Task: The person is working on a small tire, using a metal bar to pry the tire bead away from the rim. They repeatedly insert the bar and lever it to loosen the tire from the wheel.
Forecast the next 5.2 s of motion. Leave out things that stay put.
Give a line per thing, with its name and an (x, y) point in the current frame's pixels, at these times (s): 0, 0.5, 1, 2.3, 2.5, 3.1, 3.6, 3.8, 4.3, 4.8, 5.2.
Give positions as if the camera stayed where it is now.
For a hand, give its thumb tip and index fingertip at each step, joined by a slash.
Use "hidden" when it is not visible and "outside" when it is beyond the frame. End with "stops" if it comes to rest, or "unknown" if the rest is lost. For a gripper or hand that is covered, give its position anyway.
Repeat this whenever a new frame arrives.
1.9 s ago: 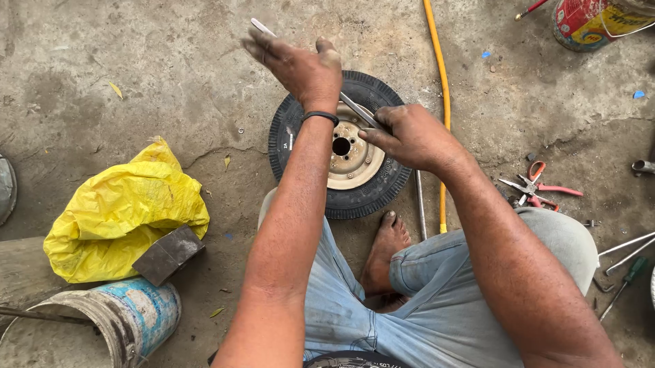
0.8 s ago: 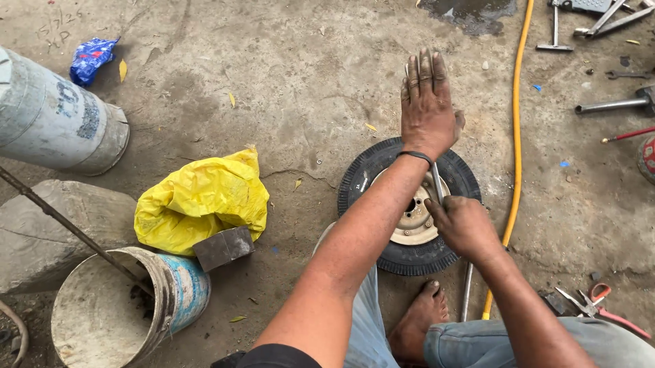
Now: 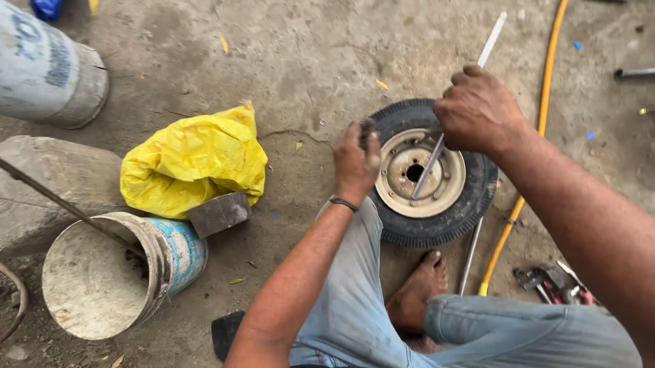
steel T-handle socket wrench: (456, 110) (467, 132) (434, 116) (425, 140) (419, 123) (426, 143) (420, 140) (432, 121) (446, 131) (431, 136) (441, 126)
left hand: (374, 133)/(372, 128) (406, 174)/(412, 145) (413, 149)/(408, 144) (481, 146)/(468, 141) (462, 82)/(473, 63) (471, 95)/(484, 58) (486, 133)/(493, 110) (459, 89)/(449, 48) (474, 83)/(477, 29) (473, 88)/(478, 43) (480, 147)/(496, 130)
right hand: (452, 121)/(464, 125) (448, 124)/(467, 121) (422, 118)/(436, 114) (499, 158)/(527, 115) (409, 189)/(428, 193) (406, 215)/(416, 224) (453, 181)/(464, 194) (383, 204)/(391, 204) (400, 198)/(402, 212) (413, 184)/(419, 200) (483, 171)/(489, 175)

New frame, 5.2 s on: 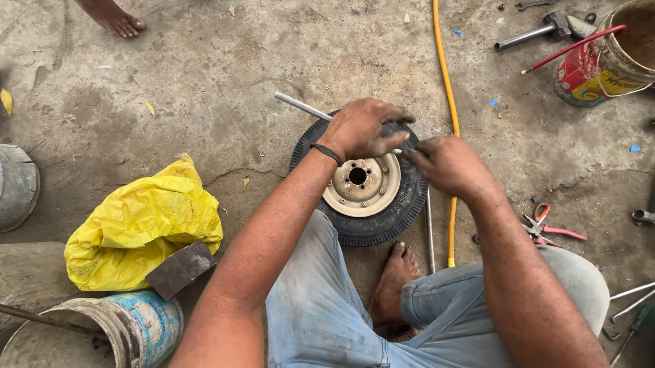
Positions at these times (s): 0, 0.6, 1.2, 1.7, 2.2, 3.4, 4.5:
steel T-handle socket wrench: (353, 129) (342, 146) (329, 132) (336, 131) (334, 164) (348, 157) (330, 160)
left hand: (392, 138)/(400, 120) (385, 135)/(394, 113) (363, 87)/(365, 71) (319, 88)/(304, 75) (340, 186)/(344, 175) (362, 158)/(360, 138) (344, 123)/(336, 92)
right hand: (397, 158)/(405, 160) (404, 142)/(418, 136) (337, 161)/(339, 162) (344, 163)/(344, 179) (359, 200)/(372, 212) (446, 161)/(458, 144) (329, 241)/(338, 239)

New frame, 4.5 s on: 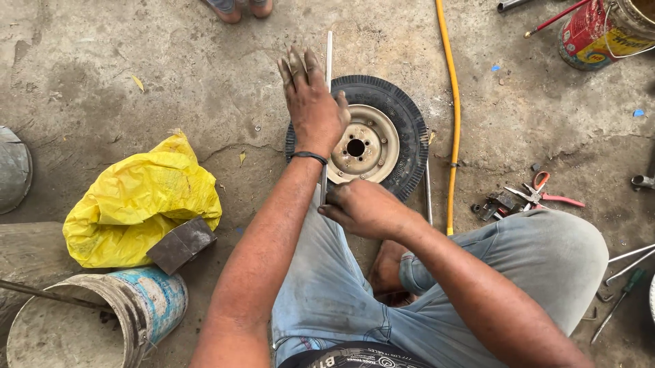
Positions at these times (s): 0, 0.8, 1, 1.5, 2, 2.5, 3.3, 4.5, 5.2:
steel T-handle socket wrench: (326, 128) (329, 152) (331, 133) (341, 146) (334, 139) (344, 139) (334, 123) (358, 166) (372, 159)
left hand: (341, 89)/(331, 55) (379, 150)/(386, 136) (356, 87)/(357, 57) (386, 104)/(384, 71) (388, 116)/(385, 89) (393, 135)/(398, 118) (384, 94)/(380, 74) (362, 181)/(364, 169) (396, 151)/(400, 138)
right hand: (328, 210)/(337, 208) (408, 151)/(415, 130) (331, 213)/(335, 208) (345, 227)/(353, 226) (367, 199)/(382, 198) (399, 176)/(407, 171) (395, 162)/(417, 163) (385, 190)/(394, 191) (421, 162)/(424, 158)

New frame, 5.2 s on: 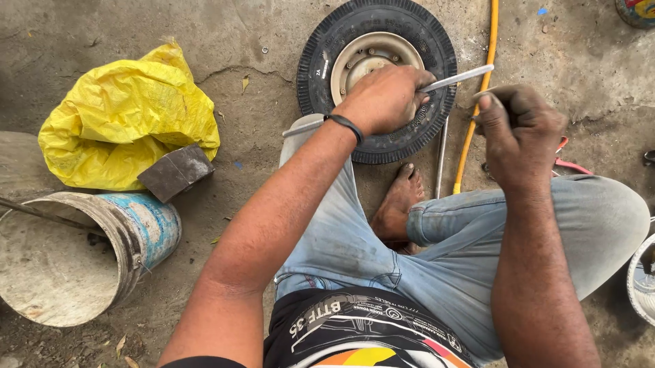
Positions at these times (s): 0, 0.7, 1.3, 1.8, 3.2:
steel T-handle socket wrench: (404, 94) (405, 97) (397, 101) (368, 113) (363, 92)
left hand: (435, 87)/(441, 71) (391, 53)/(396, 30) (411, 77)/(384, 26) (415, 40)/(415, 6) (419, 94)/(432, 86)
right hand: (467, 100)/(471, 95) (405, 118)/(413, 117) (391, 131)/(392, 101) (373, 164)/(375, 159) (425, 103)/(434, 99)

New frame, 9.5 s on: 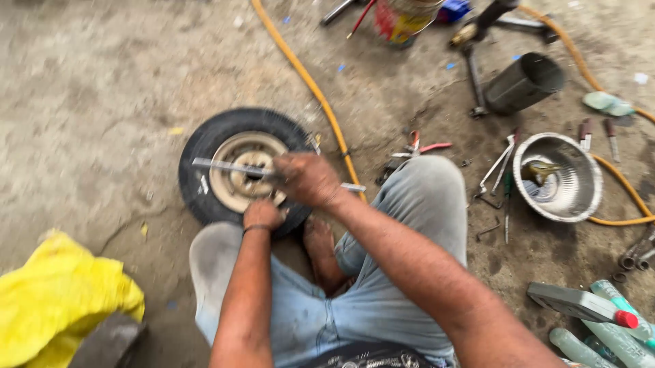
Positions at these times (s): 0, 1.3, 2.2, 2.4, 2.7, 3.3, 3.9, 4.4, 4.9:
steel T-handle socket wrench: (274, 175) (308, 173) (297, 157) (258, 187) (277, 185) (268, 188) (268, 165) (259, 154) (276, 154)
right hand: (270, 183)/(285, 174) (266, 187)/(270, 187) (246, 189)/(260, 181) (267, 196)/(276, 184) (307, 188)/(334, 174) (288, 205)/(302, 187) (282, 173)/(285, 162) (273, 167)/(287, 156) (282, 162)/(296, 148)

